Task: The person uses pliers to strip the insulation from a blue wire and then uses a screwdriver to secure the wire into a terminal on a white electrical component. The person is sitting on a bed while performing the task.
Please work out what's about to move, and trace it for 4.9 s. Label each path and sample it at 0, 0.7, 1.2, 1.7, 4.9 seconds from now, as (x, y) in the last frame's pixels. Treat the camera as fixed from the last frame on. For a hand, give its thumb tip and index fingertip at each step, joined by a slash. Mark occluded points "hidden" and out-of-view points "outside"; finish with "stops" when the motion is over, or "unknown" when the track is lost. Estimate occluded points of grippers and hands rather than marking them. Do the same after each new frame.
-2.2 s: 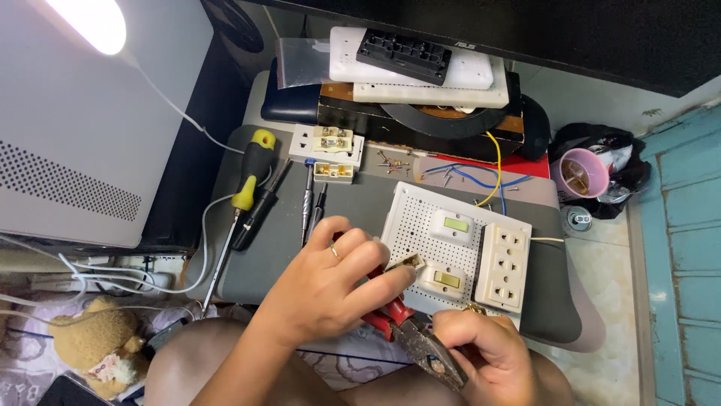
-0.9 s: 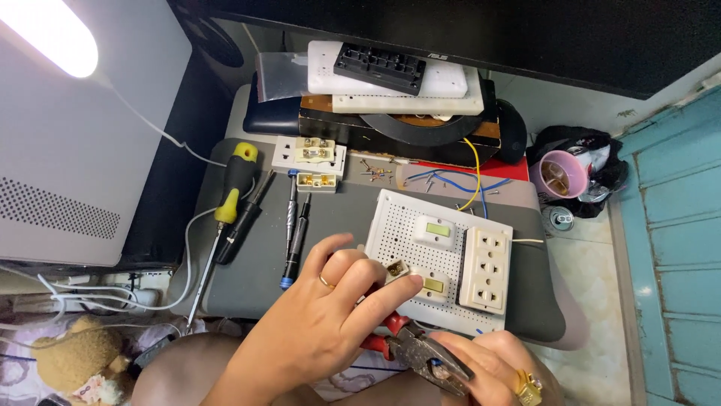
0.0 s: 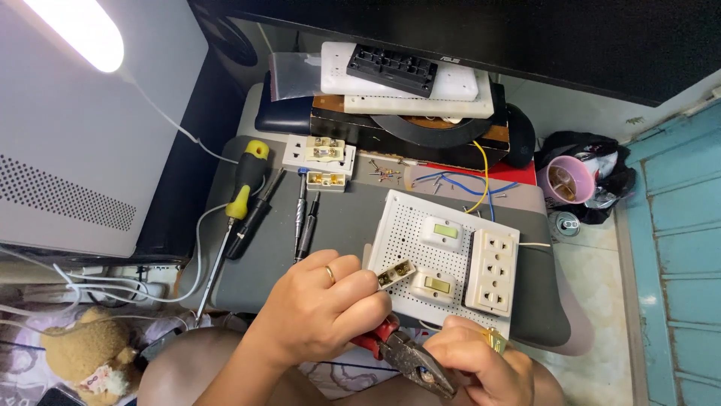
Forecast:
red-handled pliers: (395, 344) (396, 335) (408, 327) (405, 329) hidden
blue wire: hidden hidden (490, 310) (519, 325) hidden
left hand: (374, 296)/(368, 305) (376, 280)/(408, 273) (371, 276)/(422, 261) (376, 280)/(390, 279) outside
right hand: (426, 356)/(426, 359) (420, 347)/(423, 360) (450, 351)/(447, 336) (460, 345)/(437, 336) unknown

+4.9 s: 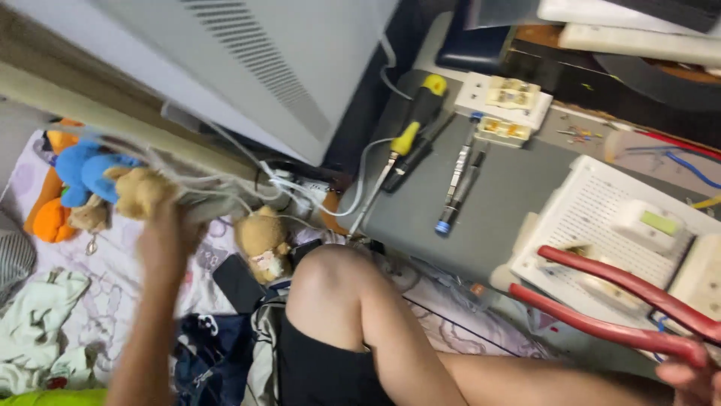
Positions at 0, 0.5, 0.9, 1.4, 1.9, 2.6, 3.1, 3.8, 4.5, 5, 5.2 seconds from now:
red-handled pliers: hidden outside outside (665, 341) (599, 315) (596, 320) (599, 320) (588, 331) (594, 316) stops
blue wire: hidden hidden hidden hidden hidden (641, 365) (673, 307) (652, 334) (631, 361) outside outside

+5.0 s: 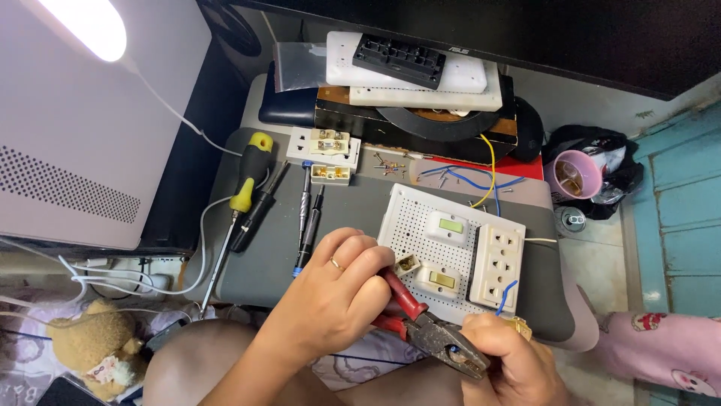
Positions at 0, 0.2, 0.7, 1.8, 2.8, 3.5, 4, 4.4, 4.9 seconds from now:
red-handled pliers: (419, 324) (417, 327) (403, 340) (419, 308) (438, 310) (435, 298) (426, 305) (426, 312) (422, 319)
blue wire: (502, 302) (502, 303) (477, 310) (464, 311) (484, 308) (466, 302) (453, 297) (448, 293) (462, 347)
left hand: (384, 278)/(369, 296) (384, 283)/(362, 302) (371, 288)/(338, 314) (413, 331)/(387, 331) (439, 331)/(406, 340) (426, 312)/(407, 310) (398, 282)/(386, 297) (407, 296)/(385, 304) (389, 288)/(379, 305)
right hand: (462, 337)/(460, 350) (461, 350)/(460, 346) (451, 362)/(435, 361) (468, 317)/(451, 328) (495, 321)/(461, 325) (480, 314)/(454, 322) (473, 328)/(458, 324) (473, 340)/(452, 321) (474, 342)/(458, 319)

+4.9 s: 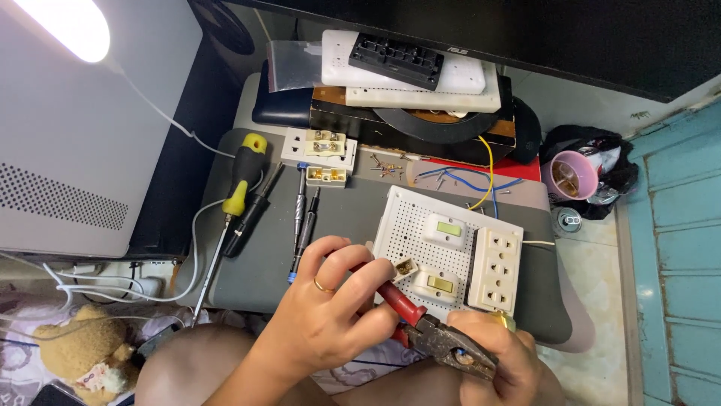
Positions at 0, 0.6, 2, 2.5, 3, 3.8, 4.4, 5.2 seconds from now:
red-handled pliers: (419, 327) (414, 321) (424, 334) (441, 332) (454, 337) (449, 330) (392, 257) (352, 211)
blue wire: (460, 353) (455, 344) (425, 307) (466, 339) (472, 332) (481, 322) (488, 318) (498, 312)
left hand: (385, 295)/(375, 313) (388, 295)/(367, 314) (394, 301)/(379, 320) (426, 316)/(400, 321) (414, 331)/(429, 343) (404, 360)/(426, 356) (404, 349)/(405, 312) (316, 236)/(328, 230)
right hand: (471, 348)/(456, 325) (452, 334)/(438, 329) (452, 363)/(449, 331) (456, 353)/(467, 368) (465, 356)/(469, 357) (495, 328)/(471, 348) (523, 330)/(493, 360) (449, 308)/(434, 308)

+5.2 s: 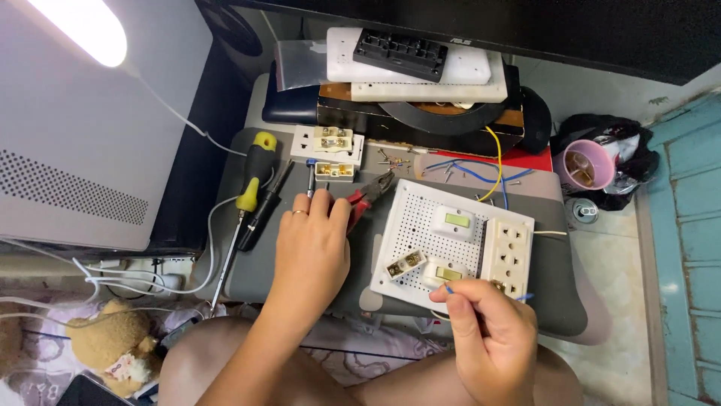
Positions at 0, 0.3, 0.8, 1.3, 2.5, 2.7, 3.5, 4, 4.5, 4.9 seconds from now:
red-handled pliers: (360, 202) (349, 200) (344, 207) stops
blue wire: (507, 299) (548, 318) (531, 281) (536, 288) (508, 306) (349, 258) (395, 263) (405, 276) stops
white fuse holder with brass terminals: (406, 264) (406, 264) (406, 264) (406, 264) (406, 264) (406, 264) (424, 274) (430, 277) (427, 278) (437, 284)
left hand: (327, 228)/(338, 222) (319, 236)/(332, 235) (415, 280)/(421, 257) (406, 268)/(400, 280) (404, 277)/(405, 280) (347, 242)/(353, 252) (385, 260)/(393, 252) (390, 272)/(399, 264) (390, 270)/(399, 262) (399, 282)/(396, 276)
right hand: (458, 295)/(443, 295) (452, 283)/(445, 279) (432, 278)/(431, 276) (428, 278)/(426, 272) (419, 294)/(424, 280) (453, 283)/(442, 261) (423, 277)/(424, 260) (432, 279)/(430, 265) (430, 279)/(428, 265) (429, 293)/(428, 268)

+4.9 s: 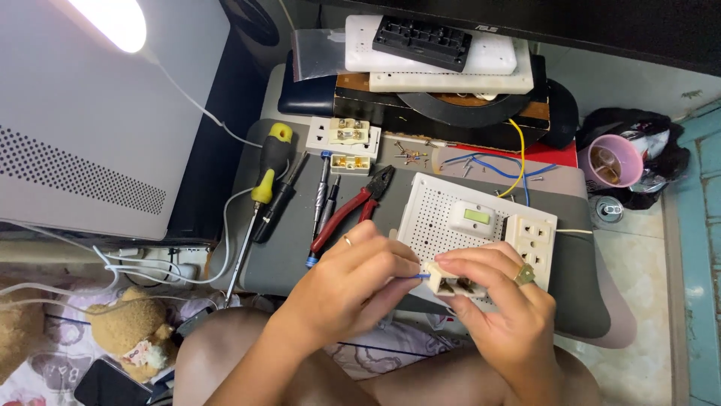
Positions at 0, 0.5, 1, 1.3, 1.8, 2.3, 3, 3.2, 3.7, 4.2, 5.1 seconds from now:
blue wire: (420, 276) (426, 284) (429, 296) (432, 304) (429, 301) (428, 302) (431, 288) (429, 285) (431, 288) (432, 288) (385, 257)
white fuse holder with brass terminals: (455, 283) (462, 304) (464, 312) (466, 311) (464, 317) (463, 315) (471, 296) (468, 301) (478, 299) (475, 300) (470, 297)
left hand: (415, 279)/(412, 273) (417, 279)/(420, 280) (419, 290)/(414, 297) (419, 297)/(413, 305) (422, 297)/(402, 306) (411, 289)/(403, 302) (417, 287)/(419, 288) (421, 285)/(413, 291) (427, 290)/(407, 291) (429, 289)/(435, 272) (346, 238)/(326, 227)
right hand: (445, 291)/(444, 266) (428, 306)/(433, 275) (428, 317)/(439, 293) (432, 321)/(443, 298) (430, 322)/(452, 300) (430, 322)/(447, 301) (443, 310)/(441, 279) (443, 305)/(440, 283) (428, 292)/(457, 284) (428, 293)/(461, 285) (428, 285)/(456, 282)

